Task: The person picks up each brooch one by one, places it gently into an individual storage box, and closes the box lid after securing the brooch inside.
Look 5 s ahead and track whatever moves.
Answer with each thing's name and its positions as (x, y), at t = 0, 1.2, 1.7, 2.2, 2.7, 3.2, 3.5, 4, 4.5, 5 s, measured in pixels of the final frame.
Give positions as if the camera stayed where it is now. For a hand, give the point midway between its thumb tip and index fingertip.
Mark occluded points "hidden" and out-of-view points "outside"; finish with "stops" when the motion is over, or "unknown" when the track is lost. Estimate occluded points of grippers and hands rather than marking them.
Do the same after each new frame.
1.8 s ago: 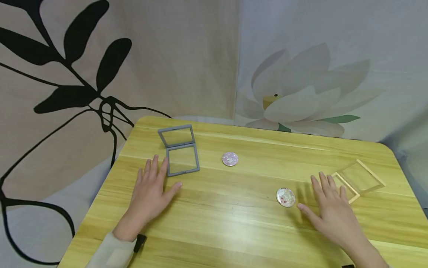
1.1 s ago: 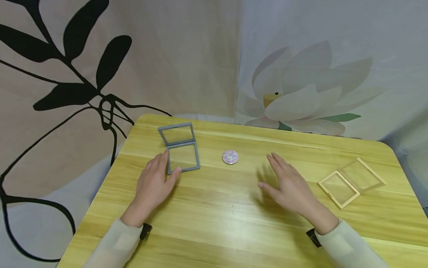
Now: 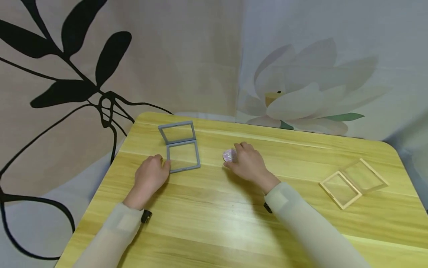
gray hinged display box: (182, 149) (182, 150) (184, 152) (190, 156) (194, 158) (197, 160) (200, 161) stops
round purple brooch: (229, 156) (229, 156) (230, 156) (225, 152) (214, 156) (205, 161) (202, 165) (200, 168) stops
left hand: (162, 161) (165, 166) (166, 168) (171, 171) (176, 173) (179, 175) (181, 177) stops
right hand: (226, 155) (225, 158) (225, 161) (222, 153) (210, 157) (201, 162) (198, 166) (197, 167) stops

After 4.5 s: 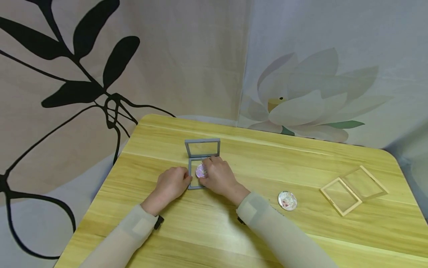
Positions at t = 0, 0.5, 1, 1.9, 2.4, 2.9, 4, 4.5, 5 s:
left hand: (184, 180) (185, 181) (185, 180) (182, 143) (184, 144) (183, 154) (186, 177) (187, 182) (187, 184)
right hand: (198, 170) (197, 171) (205, 157) (216, 139) (214, 143) (214, 152) (215, 177) (215, 183) (215, 184)

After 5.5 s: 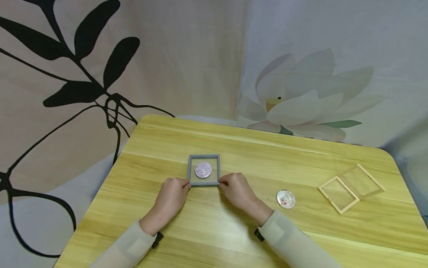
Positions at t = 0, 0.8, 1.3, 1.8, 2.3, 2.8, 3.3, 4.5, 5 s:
yellow hinged display box: (348, 189) (348, 189) (348, 189) (348, 189) (348, 189) (348, 189) (348, 189) (345, 188) (337, 188)
left hand: (187, 185) (187, 187) (186, 191) (191, 186) (206, 177) (224, 179) (240, 181) (275, 192) (281, 202)
right hand: (215, 184) (215, 185) (215, 185) (217, 182) (236, 179) (274, 177) (319, 187) (343, 201) (338, 201)

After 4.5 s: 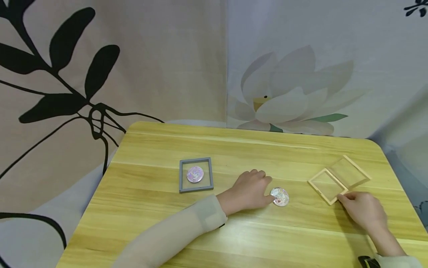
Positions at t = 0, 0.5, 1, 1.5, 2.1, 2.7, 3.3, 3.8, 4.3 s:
round white patterned brooch: (280, 197) (281, 197) (281, 198) (281, 200) (280, 187) (292, 179) (309, 188) (312, 194) (311, 196)
yellow hinged display box: (336, 182) (328, 183) (323, 185) (317, 187) (317, 188) (313, 189) stops
left hand: (267, 191) (275, 201) (274, 203) (274, 204) (274, 192) (285, 181) (302, 191) (304, 199) (303, 201)
right hand: (335, 195) (330, 195) (325, 197) (321, 199) (320, 199) (316, 200) stops

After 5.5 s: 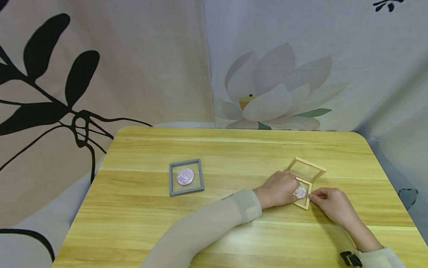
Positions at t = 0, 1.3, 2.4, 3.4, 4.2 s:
left hand: (291, 196) (291, 162) (289, 181) (282, 194) (275, 197)
right hand: (305, 195) (322, 169) (314, 193) (305, 206) (305, 207)

